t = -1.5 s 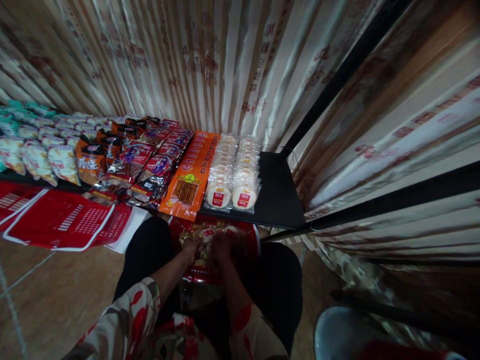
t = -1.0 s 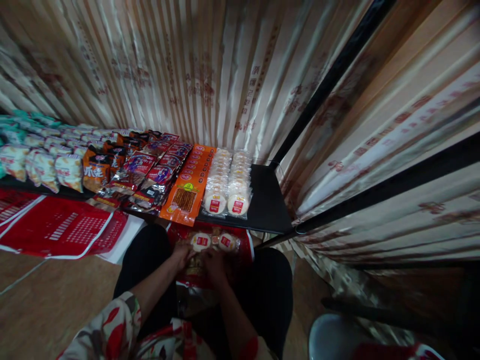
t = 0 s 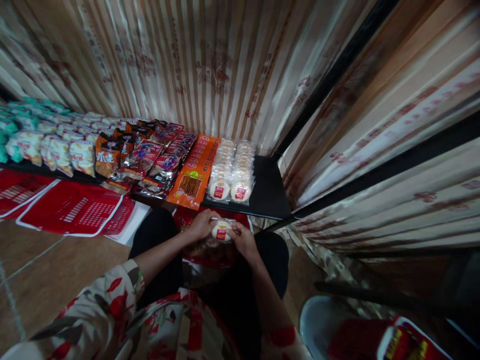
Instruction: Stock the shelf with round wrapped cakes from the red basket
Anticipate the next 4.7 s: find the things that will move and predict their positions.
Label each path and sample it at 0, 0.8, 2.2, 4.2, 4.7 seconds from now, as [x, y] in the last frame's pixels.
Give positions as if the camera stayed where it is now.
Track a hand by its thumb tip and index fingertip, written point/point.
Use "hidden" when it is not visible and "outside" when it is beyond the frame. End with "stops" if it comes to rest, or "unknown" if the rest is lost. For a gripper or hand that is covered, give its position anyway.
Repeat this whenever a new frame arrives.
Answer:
round white wrapped cake with red label: [221, 231] [240, 214] [241, 196] stops
left hand: [215, 223]/[221, 221] [228, 217]/[232, 202] [233, 213]/[240, 206] unknown
right hand: [228, 230]/[227, 229] [246, 212]/[245, 210] [244, 206]/[244, 198] [217, 241]/[215, 240] [215, 239]/[214, 236]

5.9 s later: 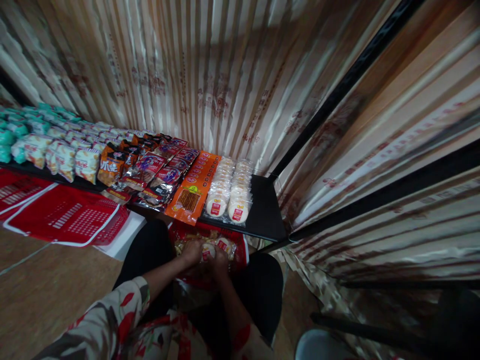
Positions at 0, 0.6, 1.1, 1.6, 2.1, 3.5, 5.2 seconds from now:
round white wrapped cake with red label: [208, 252] [215, 246] [219, 232] [217, 213] [216, 211] [219, 206] [217, 207]
left hand: [202, 247]/[204, 246] [205, 239]/[210, 229] [210, 231]/[211, 215] [212, 225]/[216, 213] [214, 222]/[217, 211] [216, 213]/[220, 205] [216, 258]/[218, 256]
right hand: [210, 255]/[213, 247] [217, 251]/[217, 246] [224, 236]/[223, 232] [221, 218]/[220, 217] [229, 217]/[232, 207] [232, 215]/[239, 203] unknown

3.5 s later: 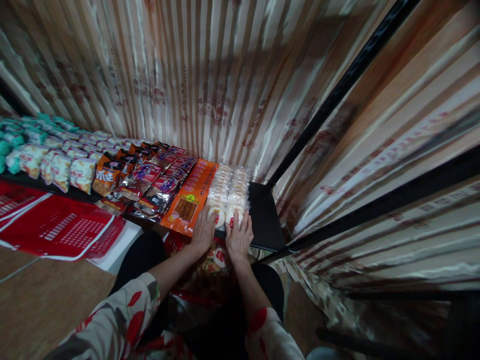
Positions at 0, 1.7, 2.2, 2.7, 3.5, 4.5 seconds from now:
round white wrapped cake with red label: hidden [222, 255] [218, 256] [212, 257] [219, 254] [235, 225]
left hand: [213, 223]/[217, 214] [214, 270]/[216, 268] [215, 271]/[219, 268] unknown

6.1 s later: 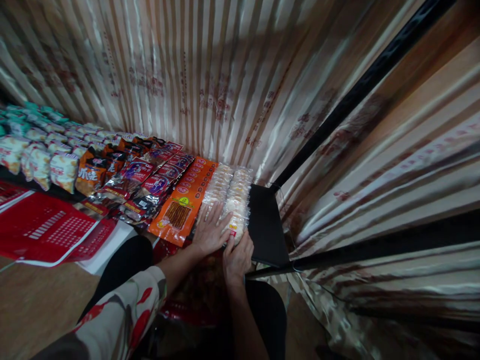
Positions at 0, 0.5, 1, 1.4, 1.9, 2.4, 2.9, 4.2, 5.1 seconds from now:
left hand: [229, 232]/[232, 215] [229, 231]/[232, 214] [229, 233]/[231, 215] [229, 233]/[232, 214] [226, 235]/[232, 221] [223, 249]/[233, 236] [230, 242]/[237, 228] [231, 235]/[236, 217] [226, 232]/[228, 212]
right hand: [234, 238]/[246, 229] [230, 242]/[240, 232] [231, 241]/[240, 230] [230, 240]/[240, 229] [231, 239]/[240, 230] [233, 240]/[241, 231] [234, 240]/[241, 233] [244, 219]/[250, 212] [250, 222]/[258, 217]

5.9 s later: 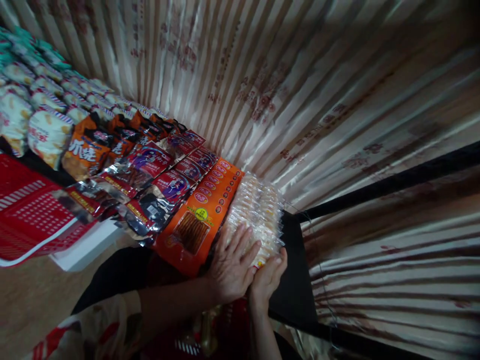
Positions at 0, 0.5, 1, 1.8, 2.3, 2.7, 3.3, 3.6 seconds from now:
right hand: [280, 259]/[283, 250] [296, 261]/[289, 246] [309, 219]/[292, 209] [298, 201]/[282, 196] [304, 210]/[286, 201] [303, 220]/[284, 207] [309, 242]/[291, 224] [306, 244]/[289, 228]

